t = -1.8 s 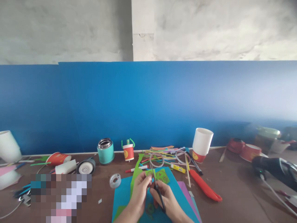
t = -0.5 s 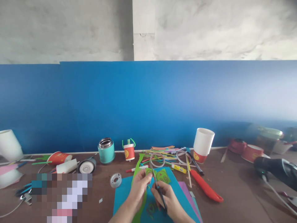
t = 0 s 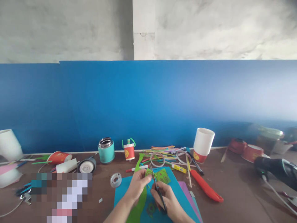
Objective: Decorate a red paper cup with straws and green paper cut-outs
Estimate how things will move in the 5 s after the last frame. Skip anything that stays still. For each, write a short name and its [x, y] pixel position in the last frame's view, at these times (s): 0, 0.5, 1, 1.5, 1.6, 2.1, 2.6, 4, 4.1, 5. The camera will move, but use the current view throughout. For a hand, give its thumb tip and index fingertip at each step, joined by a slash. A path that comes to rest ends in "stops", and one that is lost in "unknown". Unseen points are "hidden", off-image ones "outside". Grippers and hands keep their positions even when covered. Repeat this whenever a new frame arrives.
right hand: [148, 190]/[153, 194] [149, 188]/[153, 194] [149, 188]/[153, 193] [149, 188]/[153, 194] [149, 187]/[153, 192] [149, 188]/[152, 193] [148, 188]/[153, 194] [151, 186]/[153, 176] [151, 186]/[153, 176] [150, 186]/[152, 181]

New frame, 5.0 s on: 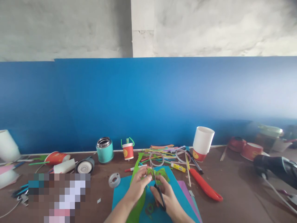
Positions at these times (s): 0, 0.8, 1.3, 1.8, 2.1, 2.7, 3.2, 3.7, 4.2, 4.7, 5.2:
left hand: [152, 176]/[153, 180] [149, 178]/[150, 177] [148, 173]/[147, 177] [151, 171]/[152, 171] [152, 173]/[154, 174] [153, 174]/[156, 176] [153, 174]/[156, 174] [151, 175]/[152, 172] [150, 171]/[151, 177] [150, 174]/[152, 179] [150, 172]/[150, 176]

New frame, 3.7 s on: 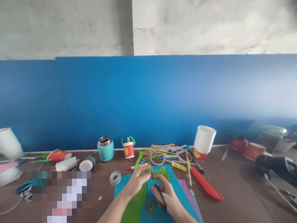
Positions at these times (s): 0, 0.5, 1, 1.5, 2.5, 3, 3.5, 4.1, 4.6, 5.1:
black-handled scissors: [156, 185] [157, 184] [157, 185] [157, 185] [156, 185] [157, 185] [157, 185] [155, 188] [172, 174] [173, 173]
left hand: [151, 174]/[153, 171] [151, 170]/[152, 176] [151, 173]/[152, 177] [151, 171]/[151, 175] [150, 170]/[150, 174] [151, 169]/[151, 175] [150, 171]/[150, 176] [149, 174]/[147, 177] [151, 208]/[148, 203] [163, 183]/[162, 171]
right hand: [149, 185]/[151, 181] [149, 184]/[151, 180] [149, 185]/[151, 179] [149, 185]/[151, 180] [149, 186]/[150, 182] [148, 186]/[153, 191] [148, 188]/[153, 193] [147, 190]/[153, 196] [166, 171]/[167, 179] [167, 171]/[167, 176]

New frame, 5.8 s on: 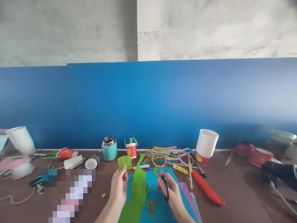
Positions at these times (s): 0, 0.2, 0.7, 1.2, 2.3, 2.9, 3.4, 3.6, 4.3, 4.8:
black-handled scissors: [165, 178] [164, 180] [158, 185] stops
green paper piece with round drawing: [125, 164] [136, 168] [148, 170] stops
left hand: [130, 167]/[128, 169] [141, 170]/[139, 169] [150, 172]/[147, 183] [152, 173]/[150, 181] [153, 175]/[153, 179] [154, 175]/[154, 180] [153, 175]/[153, 182] [153, 175]/[152, 181] [152, 173]/[148, 183] [153, 173]/[152, 183]
right hand: [158, 178]/[159, 177] [156, 180]/[157, 179] [150, 189]/[152, 188] [150, 189]/[152, 192] stops

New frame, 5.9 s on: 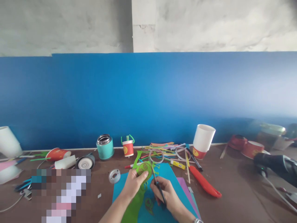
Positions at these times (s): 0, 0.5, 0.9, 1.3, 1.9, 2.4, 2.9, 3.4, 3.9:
left hand: [149, 171]/[147, 179] [150, 171]/[149, 177] [150, 170]/[151, 173] [150, 171]/[149, 178] [150, 171]/[148, 180] [151, 172]/[148, 180] [151, 174]/[147, 181] [151, 169]/[149, 174] [151, 168]/[149, 173]

